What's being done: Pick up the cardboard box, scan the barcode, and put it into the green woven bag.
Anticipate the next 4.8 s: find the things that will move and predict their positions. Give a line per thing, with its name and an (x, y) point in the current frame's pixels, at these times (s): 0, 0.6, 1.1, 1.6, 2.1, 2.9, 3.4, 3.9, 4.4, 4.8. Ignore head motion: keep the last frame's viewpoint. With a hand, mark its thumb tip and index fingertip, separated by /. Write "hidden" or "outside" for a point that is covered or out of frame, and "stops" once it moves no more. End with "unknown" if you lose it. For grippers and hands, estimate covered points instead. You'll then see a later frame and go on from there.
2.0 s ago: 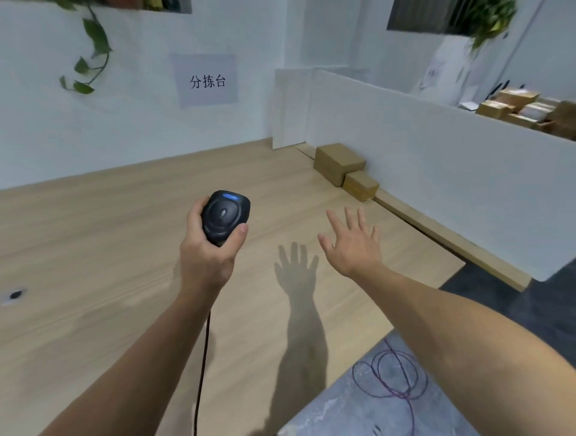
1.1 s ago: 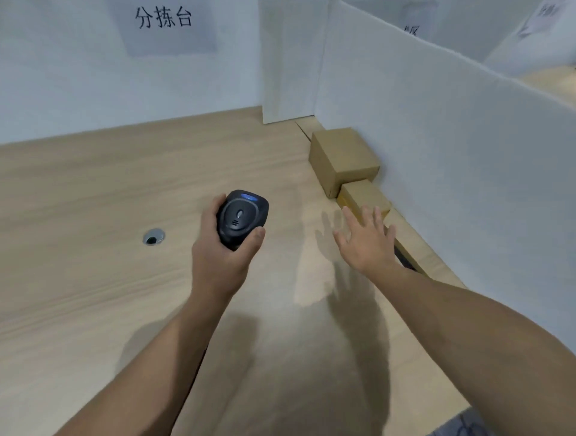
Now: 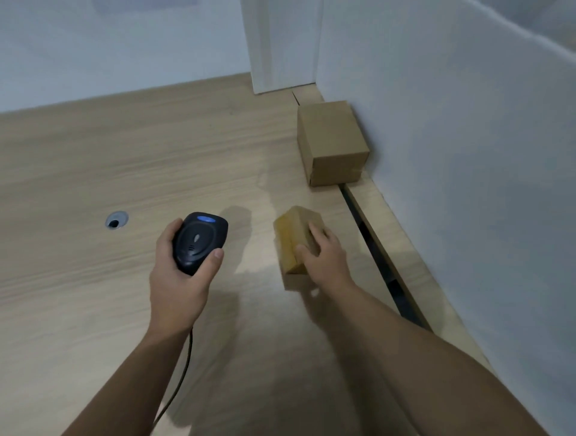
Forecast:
black barcode scanner: (199, 241) (151, 300) (156, 311) (155, 321) (173, 341) outside hidden hidden hidden hidden
small cardboard box with handwritten label: (298, 239) (284, 256) (270, 281) (263, 284) (264, 249) (149, 304) outside hidden hidden hidden
left hand: (219, 249)/(181, 218) (175, 308)/(130, 271) (178, 324)/(141, 288) (176, 335)/(143, 294) (184, 375)/(176, 311) outside unknown
right hand: (298, 244)/(311, 220) (257, 281)/(273, 244) (270, 302)/(283, 253) (261, 316)/(271, 258) (280, 273)/(259, 220) (172, 326)/(136, 270) outside unknown

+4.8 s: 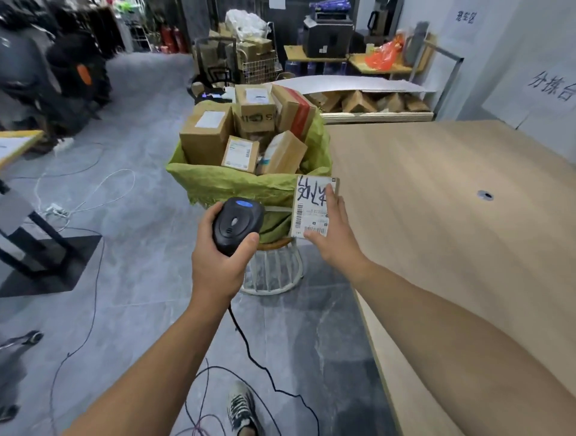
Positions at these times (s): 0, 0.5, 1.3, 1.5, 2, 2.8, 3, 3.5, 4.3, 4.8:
black barcode scanner: (237, 225) (194, 153) (135, 131) (133, 134) (158, 130) (403, 212) outside hidden hidden hidden
small cardboard box with handwritten label: (314, 207) (255, 128) (180, 123) (182, 127) (192, 135) hidden hidden hidden hidden hidden
left hand: (256, 236)/(227, 204) (208, 159)/(185, 139) (150, 132)/(121, 125) (148, 135)/(119, 128) (172, 137)/(149, 120) (409, 234)/(408, 186) outside unknown
right hand: (309, 232)/(330, 187) (266, 163)/(285, 123) (190, 155)/(187, 127) (188, 153)/(188, 132) (229, 141)/(235, 131) (530, 339)/outside outside unknown

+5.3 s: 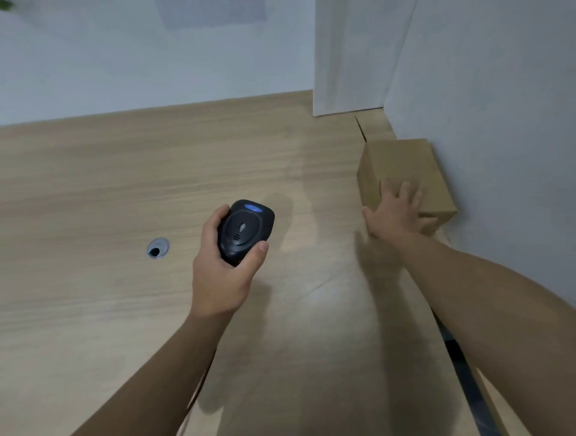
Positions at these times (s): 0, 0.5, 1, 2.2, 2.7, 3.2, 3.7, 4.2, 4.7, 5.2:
black barcode scanner: (244, 231) (197, 296) outside outside outside outside outside hidden hidden hidden
larger cardboard box with shipping label: (404, 183) (363, 222) (299, 293) (263, 364) (252, 366) (190, 337) outside outside outside hidden
left hand: (262, 245)/(230, 207) (218, 310)/(176, 264) outside/(64, 421) outside outside outside outside unknown
right hand: (365, 208)/(385, 180) (348, 262)/(353, 225) (308, 361)/(325, 305) (285, 428)/(284, 357) (260, 416)/(280, 356) (195, 414)/(210, 354) outside outside outside unknown

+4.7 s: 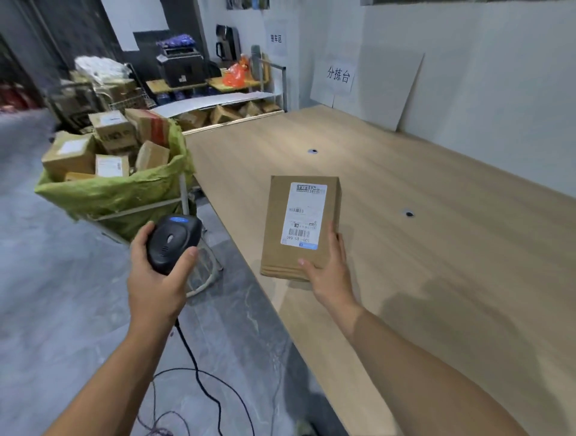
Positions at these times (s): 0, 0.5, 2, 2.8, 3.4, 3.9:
black barcode scanner: (173, 242) (128, 161) (55, 134) (65, 131) (168, 158) (294, 207)
larger cardboard box with shipping label: (301, 227) (233, 147) (116, 136) (112, 139) (96, 133) hidden
left hand: (195, 248)/(155, 223) (146, 164)/(108, 149) (69, 134)/(40, 129) (78, 132)/(54, 124) (161, 153)/(165, 148) (279, 208)/(293, 194)
right hand: (300, 261)/(329, 221) (240, 180)/(260, 148) (128, 160)/(132, 131) (132, 148)/(139, 138) (171, 173)/(186, 159) (289, 219)/(306, 208)

